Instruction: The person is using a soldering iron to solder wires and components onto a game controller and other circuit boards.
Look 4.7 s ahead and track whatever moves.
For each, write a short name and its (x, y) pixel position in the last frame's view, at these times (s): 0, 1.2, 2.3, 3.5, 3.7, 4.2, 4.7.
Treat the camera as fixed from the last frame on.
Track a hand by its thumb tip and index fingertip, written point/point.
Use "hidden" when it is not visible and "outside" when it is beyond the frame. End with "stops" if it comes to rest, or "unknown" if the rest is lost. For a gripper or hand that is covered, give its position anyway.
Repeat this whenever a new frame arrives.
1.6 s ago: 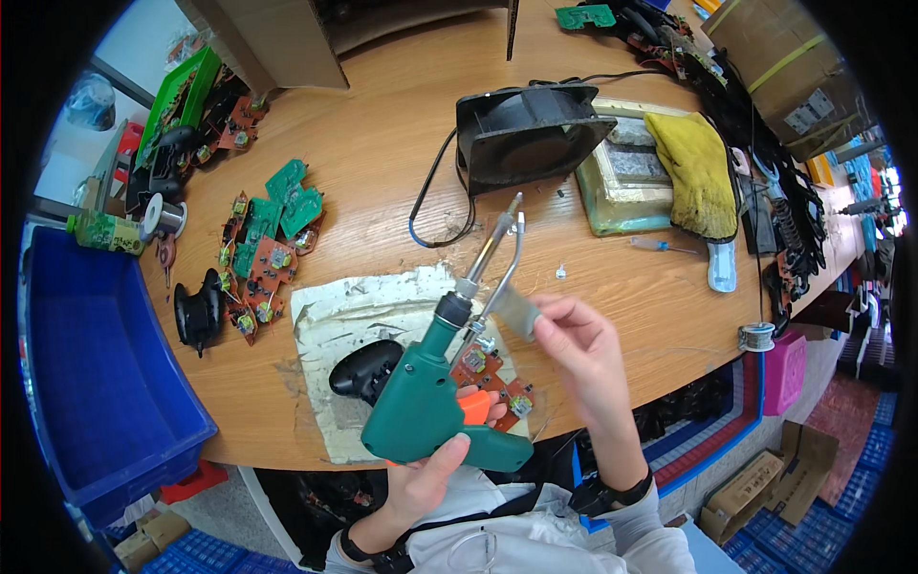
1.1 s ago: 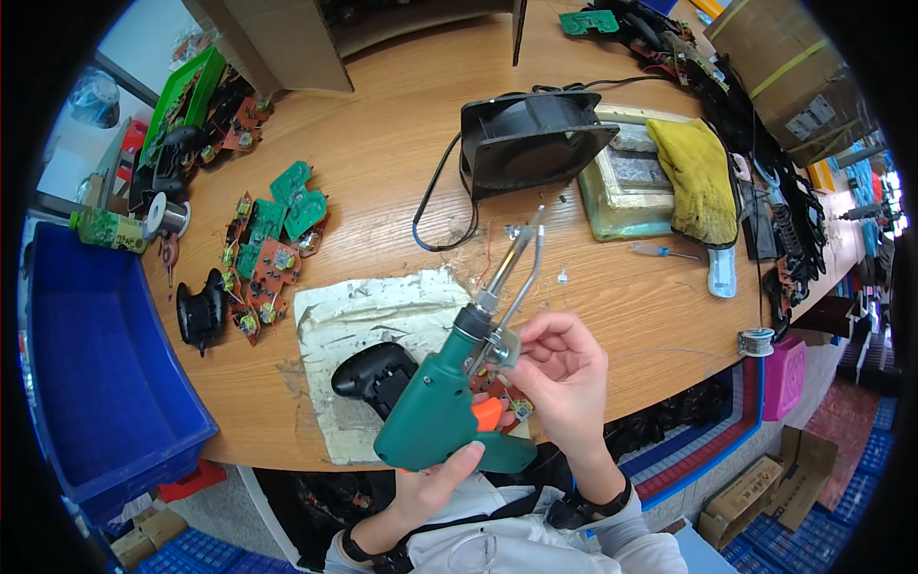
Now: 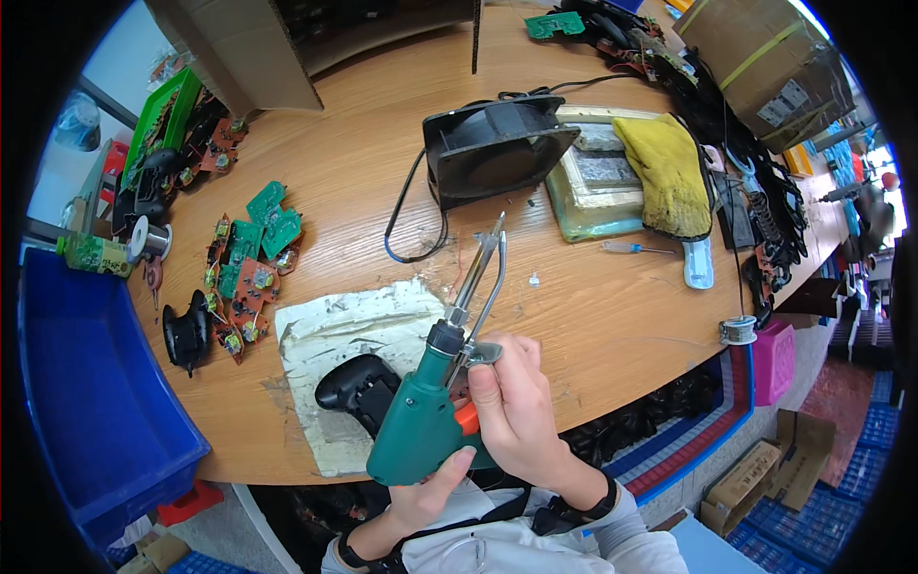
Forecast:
green soldering gun: (417, 418) (423, 412) (427, 420) (484, 440) (502, 454) (490, 448) (412, 422)
flat metal blade: (485, 353) (502, 346) (488, 367) (527, 408) (551, 420) (549, 402) (269, 339)
left hand: (466, 452)/(444, 406) (466, 450)/(450, 395) (472, 455)/(457, 405) (508, 464)/(500, 439) (521, 476)/(516, 445) (516, 476)/(511, 446) (439, 407)/(433, 389)
right hand: (470, 370)/(473, 364) (521, 349)/(479, 328) (496, 370)/(484, 352) (552, 379)/(518, 386) (571, 402)/(544, 413) (580, 405)/(551, 433) (223, 422)/(188, 380)

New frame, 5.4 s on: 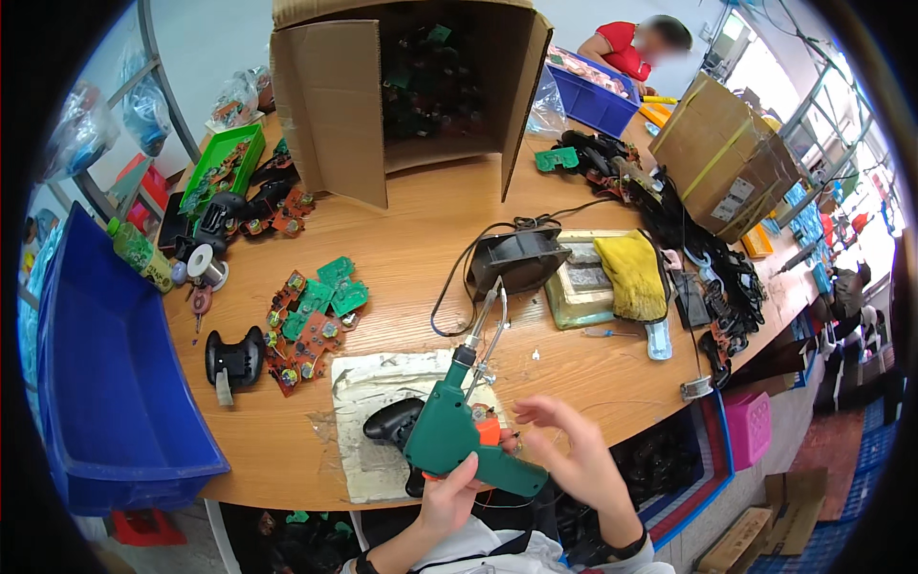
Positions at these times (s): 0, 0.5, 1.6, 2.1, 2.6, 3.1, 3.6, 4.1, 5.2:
green soldering gun: (446, 426) (626, 401) (619, 445) (622, 454) (614, 442) (610, 431) (594, 428) (602, 420) (603, 414)
left hand: (474, 455)/(485, 422) (535, 460)/(532, 422) (512, 413)/(510, 395) (490, 414)/(499, 403) (496, 418)/(494, 402) (512, 417)/(498, 401) (499, 411)/(489, 398) (551, 450)/(542, 426) (550, 444)/(551, 444)
right hand: (527, 442)/(529, 403) (586, 446)/(579, 408) (595, 486)/(569, 451) (596, 496)/(565, 489) (591, 493)/(564, 459) (599, 480)/(569, 453) (593, 475)/(558, 451) (602, 471)/(566, 465) (601, 467)/(573, 497)

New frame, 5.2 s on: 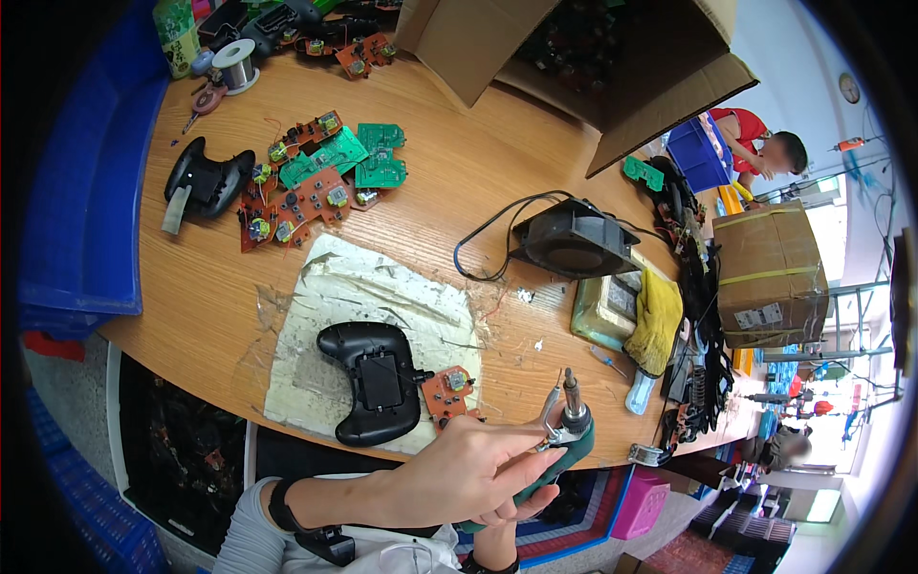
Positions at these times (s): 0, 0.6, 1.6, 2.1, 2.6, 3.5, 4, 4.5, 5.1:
green soldering gun: (577, 442) (576, 439) (573, 434) (572, 436) (574, 445) (579, 446) (584, 449) (583, 447) (574, 461)
left hand: (549, 465)/(541, 460) (547, 460)/(544, 456) (537, 455)/(535, 446) (542, 454)/(535, 446) (545, 468)/(567, 437) (560, 472)/(561, 450) (560, 482)/(578, 448) (560, 482)/(574, 447) (491, 405)/(488, 369)
right hand: (553, 494)/(504, 509) (564, 487)/(521, 491) (563, 482)/(529, 468) (561, 485)/(524, 467) (552, 488)/(497, 453) (549, 486)/(506, 447) (550, 489)/(512, 448) (550, 497)/(518, 456) (545, 504)/(518, 465)

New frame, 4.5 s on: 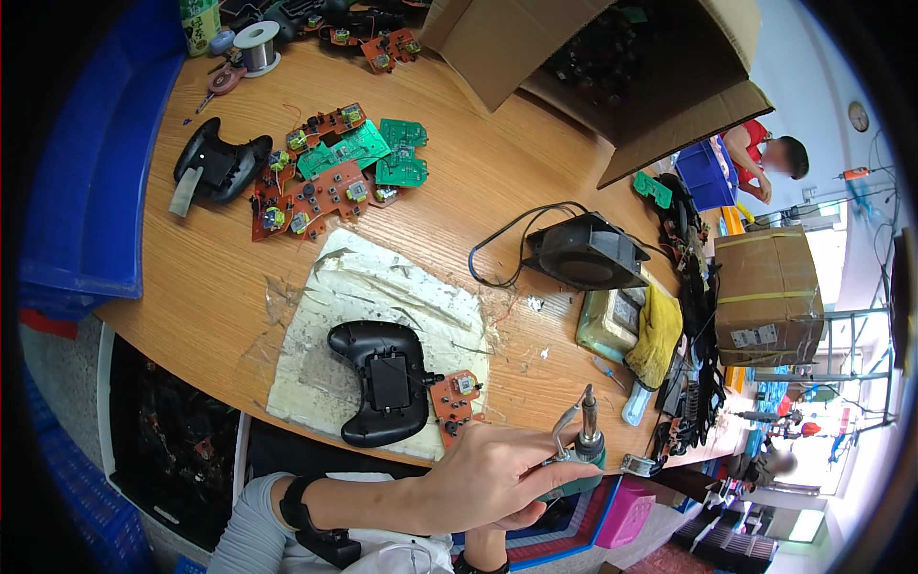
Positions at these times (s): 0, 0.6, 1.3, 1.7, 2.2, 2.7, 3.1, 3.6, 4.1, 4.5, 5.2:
green soldering gun: (587, 455) (579, 468) (563, 466) (560, 461) (559, 461) (557, 467) (559, 466) (561, 468) (562, 467) (574, 461) (617, 478)
left hand: (570, 488)/(584, 454) (516, 413)/(515, 377) (497, 398)/(500, 380) (489, 386)/(494, 367) (489, 379)/(492, 360) (480, 380)/(483, 358) (484, 376)/(486, 354) (490, 380)/(493, 357) (489, 380)/(496, 358) (421, 347)/(437, 304) (451, 394)/(445, 318)
right hand: (552, 503)/(524, 461) (548, 508)/(525, 471) (534, 505)/(504, 465) (531, 503)/(502, 461) (527, 502)/(501, 459) (521, 506)/(498, 461) (521, 504)/(498, 460) (522, 506)/(502, 460) (524, 505)/(502, 461) (537, 497)/(519, 454) (580, 497)/(581, 455)

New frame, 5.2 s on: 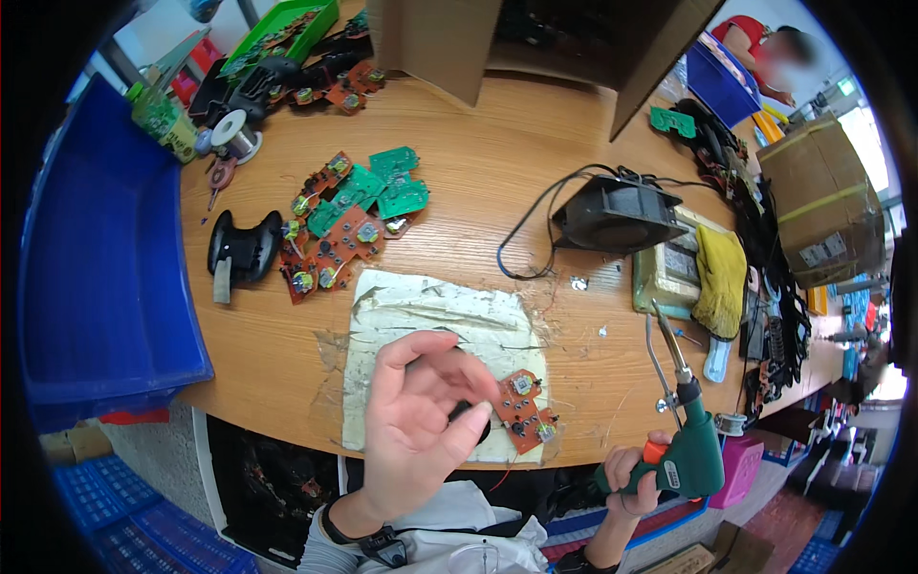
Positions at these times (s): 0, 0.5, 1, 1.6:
green soldering gun: (694, 452) (608, 436) (622, 428) (706, 448)
black game controller with wired circuit board: (462, 415) (448, 399) (435, 397) (451, 394)
left hand: (474, 409)/(450, 339) (450, 457)/(442, 377) (439, 456)/(449, 370) (496, 429)/(500, 386)
right hand: (656, 478)/(655, 431) (618, 471)/(635, 423) (623, 463)/(647, 418) (695, 492)/(668, 437)

